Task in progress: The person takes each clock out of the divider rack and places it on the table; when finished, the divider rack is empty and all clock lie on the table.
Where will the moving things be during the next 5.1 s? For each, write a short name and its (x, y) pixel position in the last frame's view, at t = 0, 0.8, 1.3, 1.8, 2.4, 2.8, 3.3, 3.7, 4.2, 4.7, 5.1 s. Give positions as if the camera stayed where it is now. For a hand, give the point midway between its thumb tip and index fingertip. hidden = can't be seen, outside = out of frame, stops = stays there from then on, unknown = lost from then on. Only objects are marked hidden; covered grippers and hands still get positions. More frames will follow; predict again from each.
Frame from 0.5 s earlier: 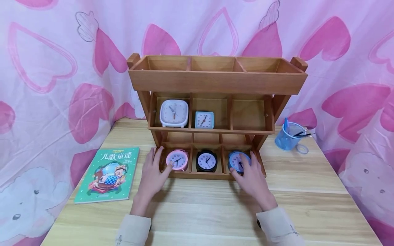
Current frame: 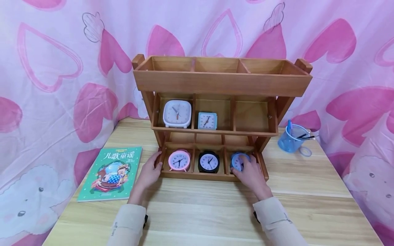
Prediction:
round blue alarm clock: (241, 162) (274, 161) (280, 166) stops
round black alarm clock: (209, 162) (209, 162) (209, 162) (209, 162) (207, 161) (208, 161) (222, 156) (274, 160) (314, 172) (310, 177) (312, 176)
right hand: (237, 163) (274, 160) (280, 165) (252, 154) (203, 161) (203, 161) (217, 157) (272, 160) (316, 170) (312, 173) (288, 158)

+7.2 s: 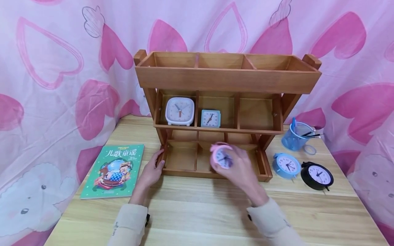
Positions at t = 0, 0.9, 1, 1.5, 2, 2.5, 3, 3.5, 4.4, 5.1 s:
round pink alarm clock: (223, 157) (288, 191) stops
small square teal clock: (211, 118) (211, 118) (211, 118) (211, 118) (211, 118) (211, 119) (211, 118) (241, 125) (322, 199) (317, 200)
right hand: (218, 160) (287, 194) (287, 195) (256, 150) (215, 114) (214, 114) (216, 114) (251, 120) (332, 194) (326, 189)

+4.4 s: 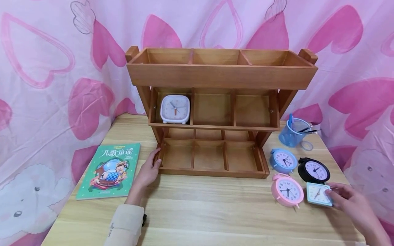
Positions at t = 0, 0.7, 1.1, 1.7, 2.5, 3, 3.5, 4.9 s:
small square teal clock: (319, 195) (314, 196) (311, 195) stops
white rounded-square clock: (175, 109) (175, 109) (175, 109) (175, 109) (175, 109) (174, 109) (188, 111) hidden
right hand: (329, 190) (323, 184) (273, 143) (183, 102) (174, 100) (171, 99) (192, 99) unknown

